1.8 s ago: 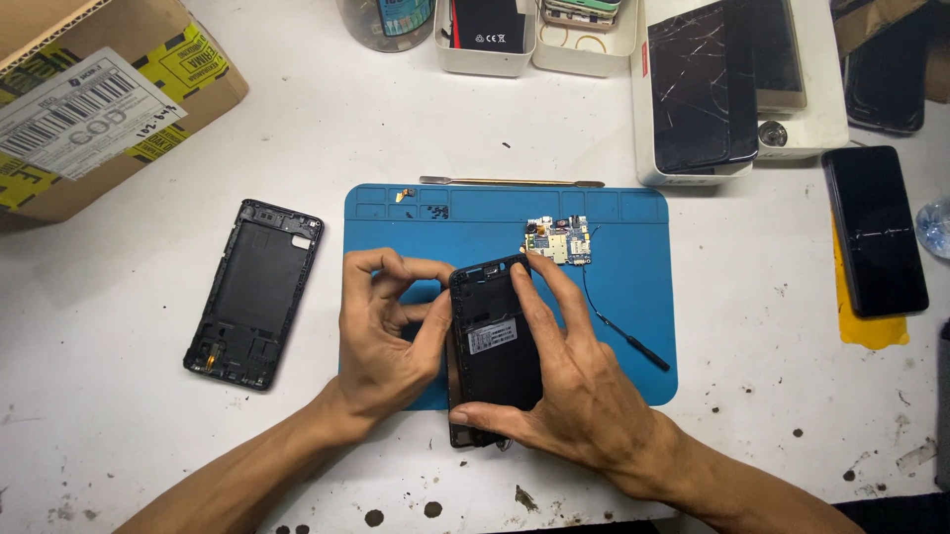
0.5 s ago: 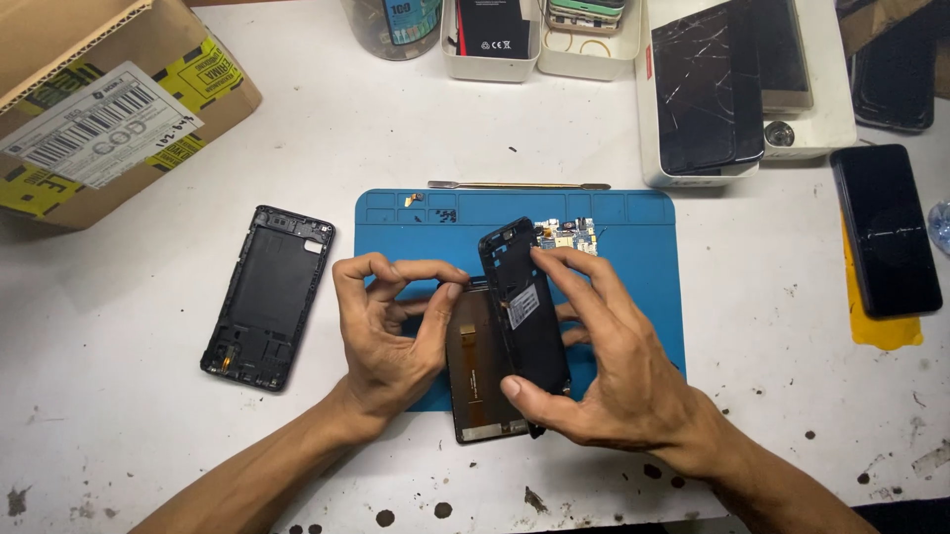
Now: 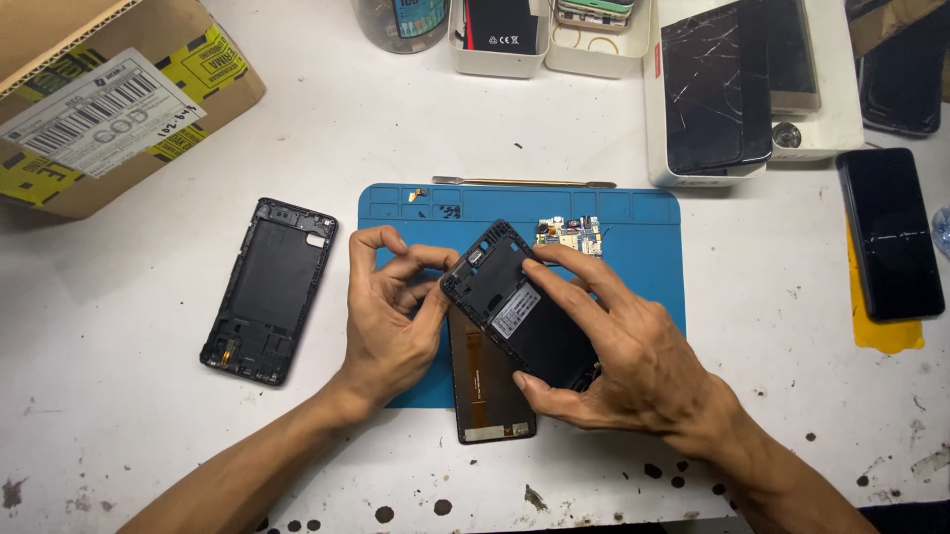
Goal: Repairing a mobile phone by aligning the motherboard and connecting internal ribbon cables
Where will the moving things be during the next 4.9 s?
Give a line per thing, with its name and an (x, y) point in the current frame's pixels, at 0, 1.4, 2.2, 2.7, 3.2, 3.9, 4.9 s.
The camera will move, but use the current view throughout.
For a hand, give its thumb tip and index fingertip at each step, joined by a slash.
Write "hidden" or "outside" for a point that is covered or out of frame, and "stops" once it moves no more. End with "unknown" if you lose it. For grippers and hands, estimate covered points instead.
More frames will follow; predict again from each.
black phone midframe with white label: (524, 316) (530, 310) (529, 311) (531, 310) (530, 309) (554, 300) (565, 266)
left hand: (455, 277)/(405, 263) (453, 280)/(399, 262) (458, 285)/(426, 252) (452, 281)/(407, 250) (454, 283)/(407, 252) (458, 276)/(432, 242) (466, 291)/(446, 248)
right hand: (517, 372)/(529, 264) (518, 362)/(541, 252) (518, 363)/(546, 254) (520, 366)/(549, 254) (515, 366)/(548, 254) (577, 348)/(553, 236) (551, 319)/(599, 214)

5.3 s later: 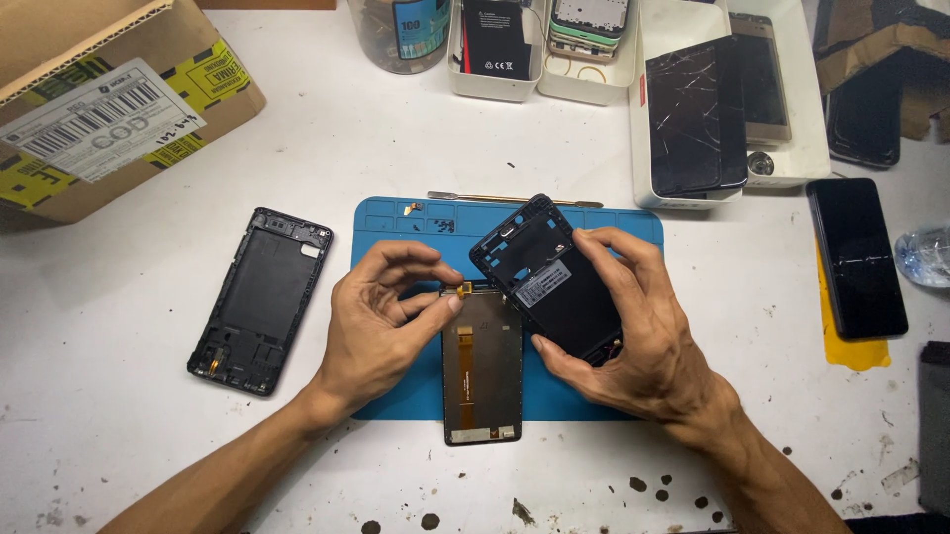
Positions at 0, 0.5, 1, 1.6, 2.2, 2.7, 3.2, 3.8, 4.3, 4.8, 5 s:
black phone midframe with white label: (551, 285) (544, 293) (530, 302) (529, 312) (504, 343) (521, 340) (491, 355) stops
phone display panel with orange ribbon cable: (482, 363) (473, 353) (475, 361) (473, 348) (456, 362) (458, 357) (446, 365) (442, 376) stops
left hand: (458, 302)/(437, 261) (439, 277)/(428, 249) (442, 281)/(431, 247) (432, 276)/(437, 258) (447, 293)/(456, 273) (440, 286)/(448, 270) (444, 288)/(437, 269) (432, 287)/(441, 267) stops
right hand: (540, 333)/(582, 234) (525, 352)/(577, 234) (516, 361)/(557, 246) (522, 363)/(549, 253) (476, 386)/(530, 270) (557, 316)/(545, 288) (523, 336)/(522, 298) (514, 330)/(523, 292) stops

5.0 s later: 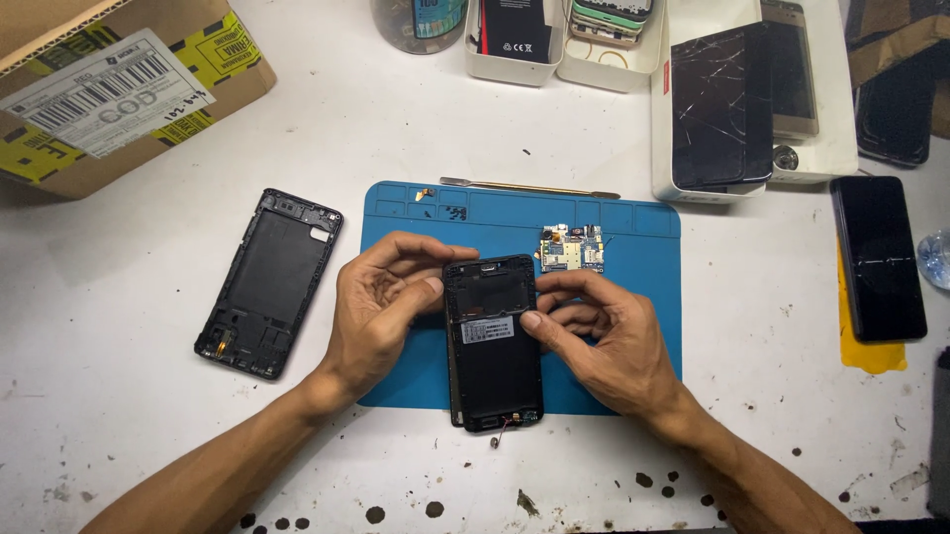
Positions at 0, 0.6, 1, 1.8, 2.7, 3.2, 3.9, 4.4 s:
left hand: (442, 280)/(454, 256) (459, 280)/(457, 256) (452, 270)/(453, 255) (443, 277)/(442, 246) (469, 296)/(461, 266) (470, 297)/(470, 264) (469, 297)/(474, 267) (468, 294)/(472, 273)
right hand: (531, 318)/(538, 285) (550, 319)/(546, 293) (551, 318)/(547, 291) (535, 326)/(539, 298) (485, 265)/(487, 269) (492, 265)/(492, 268) (491, 272)/(492, 268) (490, 279)/(500, 292)

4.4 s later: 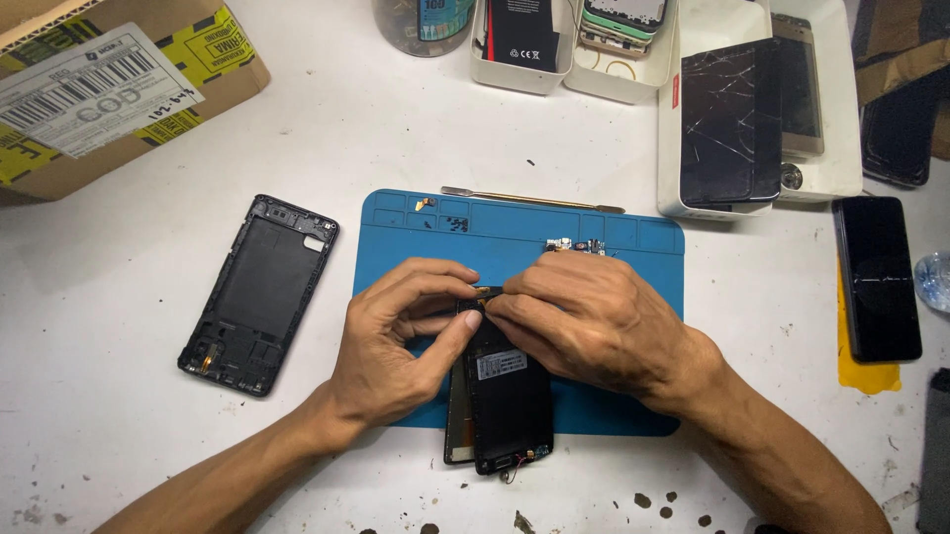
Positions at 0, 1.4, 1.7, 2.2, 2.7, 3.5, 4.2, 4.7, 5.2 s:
black phone midframe with white label: (506, 381) (502, 387) (497, 390) (501, 392) (504, 388) (502, 388) (515, 387) (517, 379) (545, 361)
phone display panel with orange ribbon cable: (460, 393) (457, 405) (454, 411) (452, 405) (454, 405) (448, 406) (465, 395) (465, 400) (478, 346)
left hand: (472, 314)/(476, 292) (474, 319)/(470, 302) (473, 321)/(474, 305) (475, 327)/(472, 310) (481, 327)/(480, 305) (486, 327)/(483, 303) (458, 342)/(495, 293) (495, 326)/(483, 277) (540, 321)/(545, 268)
right hand: (497, 302)/(507, 315) (492, 295)/(493, 295) (492, 298)/(492, 295) (493, 317)/(499, 315) (493, 306)/(504, 301) (501, 300)/(508, 301) (504, 291)/(506, 294) (517, 295)/(517, 295) (582, 311)/(581, 298)

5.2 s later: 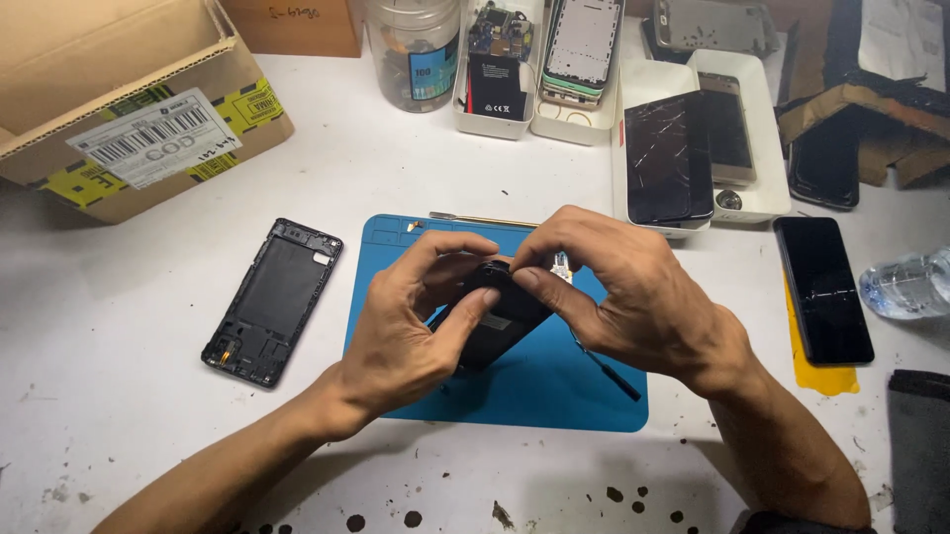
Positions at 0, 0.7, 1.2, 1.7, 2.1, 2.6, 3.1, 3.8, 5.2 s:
black phone midframe with white label: (494, 323) (502, 328) (490, 337) (491, 339) (492, 338) (481, 334) (467, 333) (463, 331) (448, 316)
phone display panel with orange ribbon cable: (444, 316) (443, 332) (477, 338) (479, 331) (467, 341) (454, 353) (432, 345) (433, 350) hidden
left hand: (493, 296)/(495, 253) (485, 315)/(495, 287) (484, 326)/(487, 290) (480, 312)/(493, 302) (483, 298)/(492, 299) (459, 281)/(469, 279) (434, 274)/(449, 268) (436, 278)/(449, 268) (418, 263)/(428, 239)
right hand: (517, 277)/(516, 269) (542, 312)/(531, 301) (525, 308)/(521, 297) (519, 305)/(520, 292) (517, 304)/(518, 292) (476, 324)/(499, 245) (468, 271)/(471, 254) (475, 277)/(470, 271) (456, 275)/(447, 282)

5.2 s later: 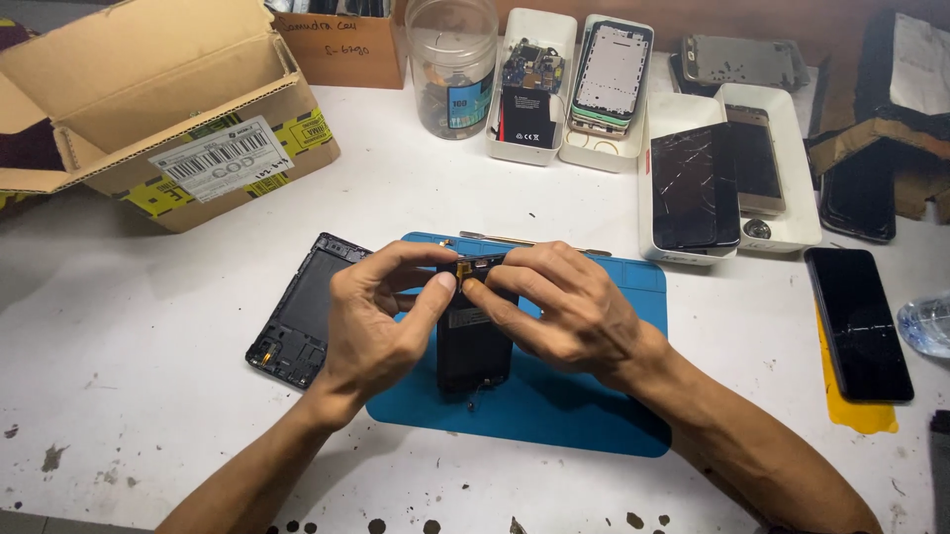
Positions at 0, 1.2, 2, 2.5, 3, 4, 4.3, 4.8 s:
black phone midframe with white label: (475, 328) (492, 370) (479, 359) (478, 353) (484, 352) (491, 372) (482, 367) (482, 367)
phone motherboard: (563, 290) (563, 290) (563, 290) (563, 290) (563, 290) (564, 293) (531, 323) (503, 356)
left hand: (450, 277)/(460, 255) (467, 297)/(481, 287) (450, 320)/(459, 316) (451, 321)/(460, 303) (453, 321)/(466, 300) (448, 323)/(466, 305) (467, 315)/(477, 288) (479, 342)/(488, 343)
right hand: (485, 289)/(476, 295) (502, 300)/(498, 278) (486, 309)/(471, 305) (492, 316)/(472, 315) (494, 343)/(470, 315) (587, 327)/(578, 257) (551, 357)/(547, 295) (523, 378)/(520, 334)

